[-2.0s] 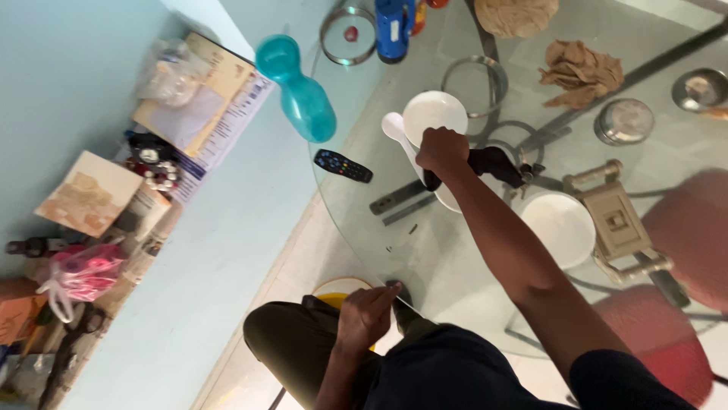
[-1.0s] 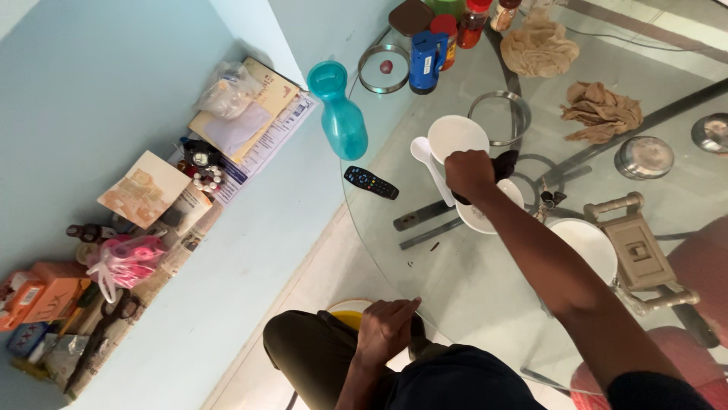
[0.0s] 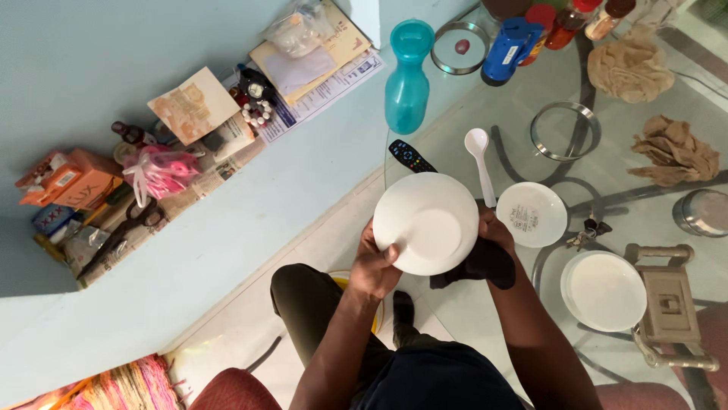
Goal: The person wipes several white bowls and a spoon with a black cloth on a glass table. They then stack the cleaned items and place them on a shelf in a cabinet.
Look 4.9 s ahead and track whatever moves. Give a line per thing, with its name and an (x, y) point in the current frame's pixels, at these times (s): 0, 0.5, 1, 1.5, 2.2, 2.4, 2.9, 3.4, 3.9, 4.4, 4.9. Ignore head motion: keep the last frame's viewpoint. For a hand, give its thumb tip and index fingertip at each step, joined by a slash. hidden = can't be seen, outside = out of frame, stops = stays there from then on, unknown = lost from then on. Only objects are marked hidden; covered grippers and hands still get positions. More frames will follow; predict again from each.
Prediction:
plain white bowl: (425, 223) (398, 222) (409, 225) (397, 219) (394, 223) (390, 221) (382, 212) (384, 215) (372, 216) (368, 218) (365, 220)
black cloth: (480, 265) (459, 210) (433, 202) (415, 212) (431, 191) (432, 198) (467, 223) (403, 229) (457, 225) (438, 217) (446, 214)
left hand: (397, 246)/(400, 206) (383, 223)/(386, 208) (394, 222)/(408, 214) (387, 216)/(398, 213) (375, 222)/(391, 215) (367, 218)/(383, 209) (358, 220)/(371, 207) (358, 209)/(362, 206) (339, 207)/(358, 201) (342, 209)/(355, 203) (346, 212)/(359, 207)
right hand: (482, 225)/(468, 227) (490, 206)/(484, 174) (446, 238)/(433, 212) (421, 235)/(407, 226) (429, 209)/(421, 191) (425, 215)/(420, 193) (484, 227)/(488, 190) (416, 264)/(401, 256) (499, 218)/(480, 198) (460, 218)/(477, 198) (492, 197)/(502, 175)

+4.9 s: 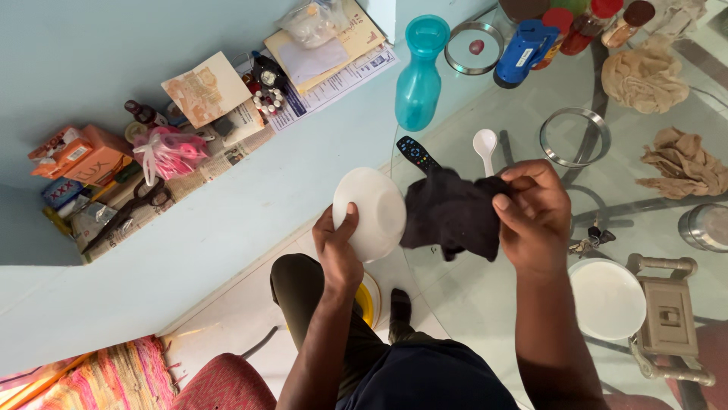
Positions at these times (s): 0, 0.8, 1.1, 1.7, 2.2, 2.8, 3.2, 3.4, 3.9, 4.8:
plain white bowl: (369, 214) (397, 213) (390, 242) (387, 246) (380, 242) (369, 236) (379, 243) (384, 247) (397, 257) (403, 222)
black cloth: (452, 213) (365, 252) (361, 238) (381, 232) (367, 250) (372, 223) (381, 236) (389, 250) (406, 233) (440, 210)
left hand: (350, 205)/(363, 201) (365, 222)/(385, 217) (368, 223)/(378, 217) (375, 228)/(380, 214) (383, 237)/(386, 224) (381, 253)/(386, 236) (396, 279)/(396, 273) (396, 287)/(397, 281) (407, 281)/(401, 260) (393, 214)/(380, 234)
right hand: (500, 199)/(512, 177) (363, 238)/(350, 228) (367, 238)/(362, 208) (418, 190)/(420, 188) (395, 222)/(392, 209) (404, 185)/(392, 197) (402, 227)/(402, 231) (398, 232)/(416, 238) (407, 182)/(400, 190) (392, 219)/(404, 187)

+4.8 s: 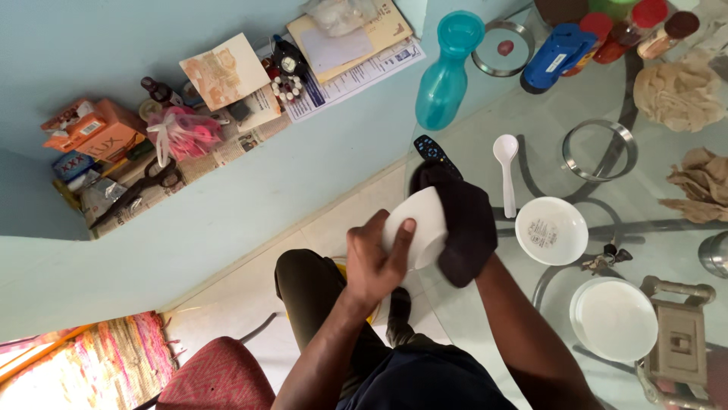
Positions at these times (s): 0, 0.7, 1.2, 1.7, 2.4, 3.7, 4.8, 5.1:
plain white bowl: (417, 229) (424, 241) (406, 232) (401, 229) (394, 245) (407, 215) (366, 197) (368, 194)
black cloth: (462, 223) (460, 234) (448, 244) (439, 220) (436, 237) (452, 221) (450, 219) (406, 216)
left hand: (408, 220)/(393, 238) (418, 256)/(395, 270) (376, 255)/(373, 266) (407, 236)/(392, 244) (377, 268)/(366, 270) (373, 229)/(371, 254) (319, 204)/(349, 198) (355, 188)/(378, 182)
right hand: (409, 228)/(424, 195) (407, 229)/(423, 199) (398, 230)/(420, 198) (398, 224)/(400, 197) (380, 222)/(407, 186) (380, 191)/(396, 139) (397, 196)/(398, 146) (394, 222)/(402, 186)

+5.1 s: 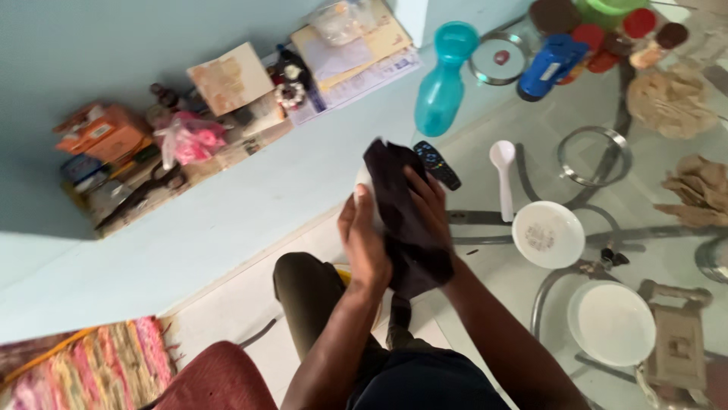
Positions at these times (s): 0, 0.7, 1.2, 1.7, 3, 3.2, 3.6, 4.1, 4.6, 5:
plain white bowl: (370, 196) (392, 209) (396, 192) (406, 190) (418, 205) (403, 207) (392, 204) (408, 201) (402, 211) (415, 206)
black cloth: (405, 216) (429, 220) (429, 241) (437, 230) (473, 214) (455, 217) (506, 216) (424, 254) (445, 238) (435, 267)
left hand: (357, 190)/(379, 186) (378, 194)/(399, 195) (389, 192)/(382, 221) (396, 193)/(387, 224) (396, 267)/(363, 171) (384, 251)/(377, 186) (376, 244)/(369, 177) (379, 250)/(384, 173) (361, 191)/(398, 175) (386, 198)/(394, 172)
right hand: (394, 223)/(401, 188) (409, 211)/(409, 186) (397, 241)/(401, 227) (414, 213)/(426, 208) (471, 197)/(449, 186) (448, 209)/(444, 197) (475, 220)/(478, 202) (391, 258)/(390, 226) (423, 239)/(412, 208) (398, 270)/(397, 247)

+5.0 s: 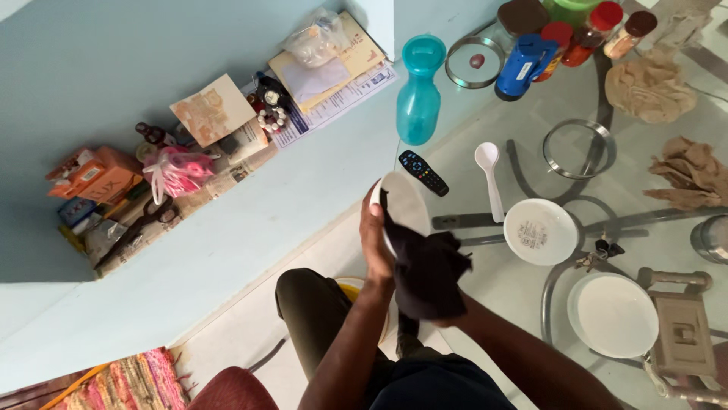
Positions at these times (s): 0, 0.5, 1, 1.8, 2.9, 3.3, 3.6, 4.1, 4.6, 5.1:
plain white bowl: (403, 213) (397, 230) (392, 208) (367, 206) (381, 205) (372, 227) (380, 208) (373, 237) (367, 232) (375, 233)
black cloth: (429, 271) (431, 212) (420, 258) (416, 236) (410, 252) (410, 257) (406, 253) (412, 264) (440, 258) (470, 229)
left hand: (373, 208)/(380, 181) (423, 274)/(388, 207) (369, 222)/(373, 185) (384, 201)/(357, 171) (363, 204)/(354, 172) (339, 187)/(383, 177) (325, 215)/(348, 171) (339, 212)/(380, 185) (328, 215)/(361, 182) (337, 241)/(357, 180)
right hand: (393, 277)/(389, 255) (430, 199)/(414, 193) (385, 264)/(387, 254) (391, 245)/(388, 244) (399, 257)/(394, 239) (399, 270)/(395, 251) (398, 254)/(394, 235) (411, 273)/(388, 228) (479, 222)/(429, 220) (457, 216)/(441, 210)

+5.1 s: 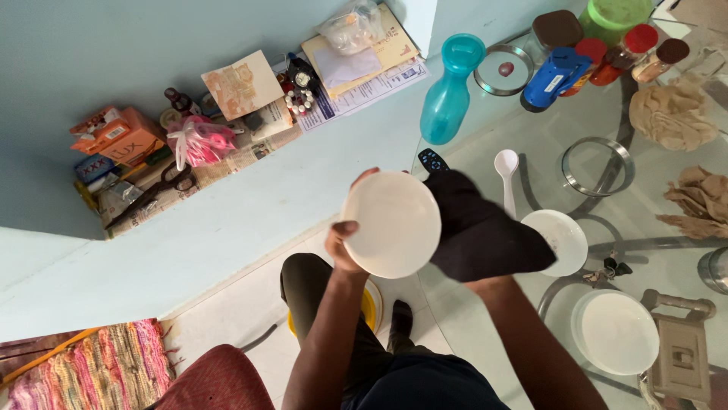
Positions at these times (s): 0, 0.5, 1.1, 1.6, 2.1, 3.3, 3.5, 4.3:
plain white bowl: (390, 224) (415, 224) (389, 221) (424, 259) (459, 292) (473, 275) (469, 272) (468, 263)
black cloth: (480, 233) (465, 241) (481, 232) (473, 248) (480, 230) (499, 229) stops
left hand: (353, 228)/(377, 171) (382, 222)/(372, 173) (390, 225)/(399, 214) (425, 252)/(431, 250) (451, 270)/(452, 270) (460, 258)/(461, 259) (457, 255)/(457, 256) (453, 247)/(453, 248)
right hand: (469, 219)/(452, 212) (451, 220)/(445, 214) (504, 212)/(484, 196) (420, 243)/(428, 208) (471, 242)/(477, 228) (560, 248)/(582, 248) (562, 249)/(581, 248) (572, 249)/(581, 246)

